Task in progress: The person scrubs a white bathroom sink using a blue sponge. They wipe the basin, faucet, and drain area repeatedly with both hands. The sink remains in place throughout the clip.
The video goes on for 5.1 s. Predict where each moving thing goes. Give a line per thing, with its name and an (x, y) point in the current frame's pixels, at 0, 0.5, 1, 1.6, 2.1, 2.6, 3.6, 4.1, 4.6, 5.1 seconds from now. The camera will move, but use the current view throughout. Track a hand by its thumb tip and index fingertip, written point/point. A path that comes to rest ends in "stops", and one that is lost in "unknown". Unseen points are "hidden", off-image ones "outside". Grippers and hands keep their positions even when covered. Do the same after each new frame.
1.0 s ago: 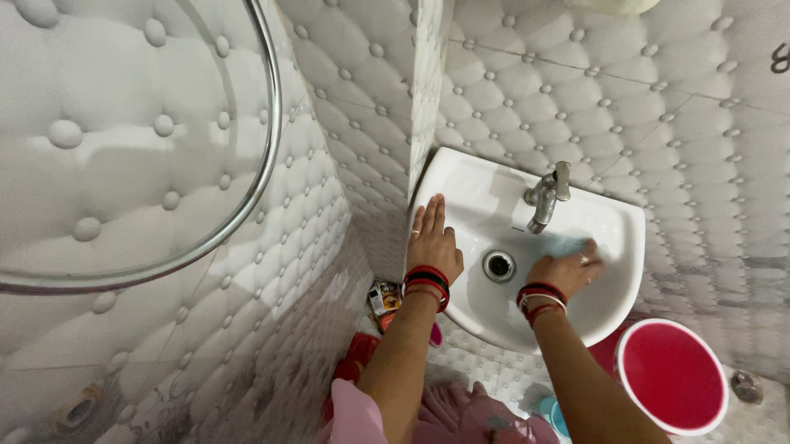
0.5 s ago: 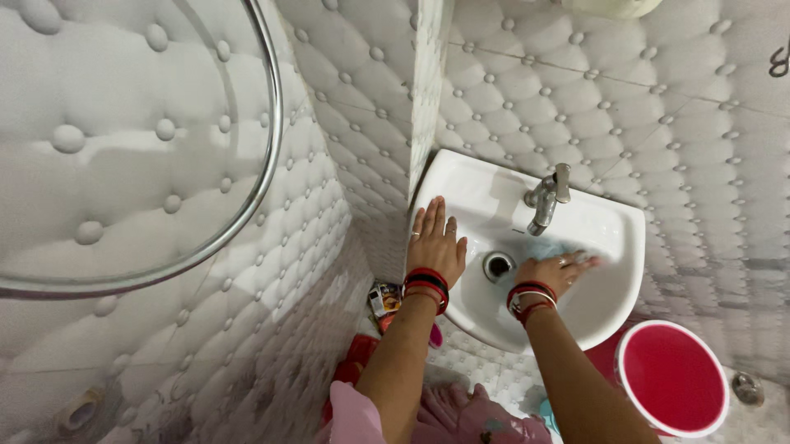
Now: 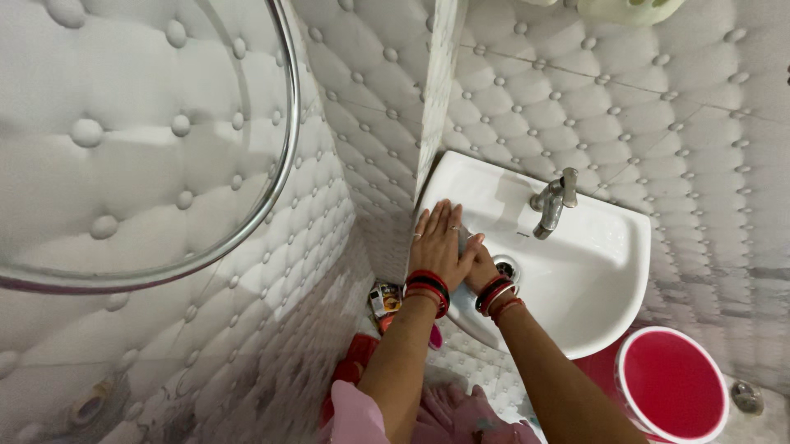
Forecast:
light blue scrubbing sponge: (462, 253) (465, 299) (480, 304) (493, 316) (562, 331) (573, 323) (551, 304) (525, 330) (472, 299) (453, 268)
left hand: (481, 236)/(456, 204) (484, 240)/(458, 211) (484, 244)/(458, 218) (476, 240)/(457, 221) (474, 240)/(457, 221) (471, 244)/(454, 222) (531, 319)/(508, 297) (544, 301)/(532, 295) (486, 306)/(481, 296) (462, 276)/(450, 266)
right hand: (454, 250)/(450, 248) (452, 276)/(448, 269) (483, 326)/(476, 317) (492, 320)/(503, 327) (518, 318)/(531, 330) (529, 322)/(534, 310) (535, 321)/(539, 301) (542, 297)/(535, 278) (548, 308)/(550, 309) (554, 299)/(553, 313)

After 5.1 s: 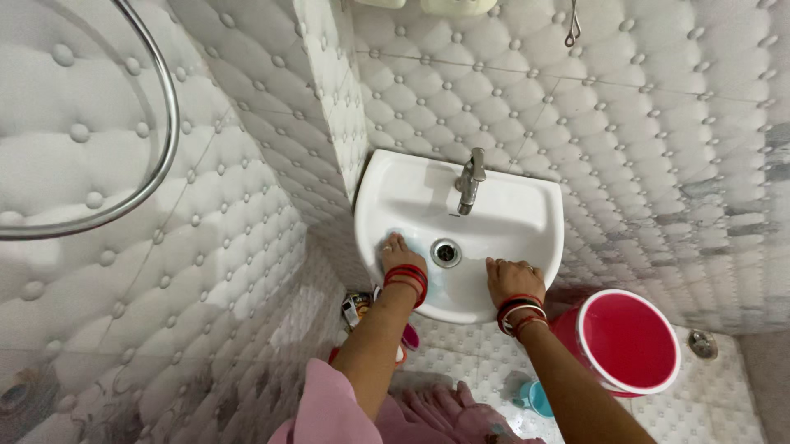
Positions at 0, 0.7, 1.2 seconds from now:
light blue scrubbing sponge: (406, 253) (391, 180) (452, 180)
left hand: (414, 259)/(404, 252) (395, 193)/(399, 179) (456, 205)/(454, 173)

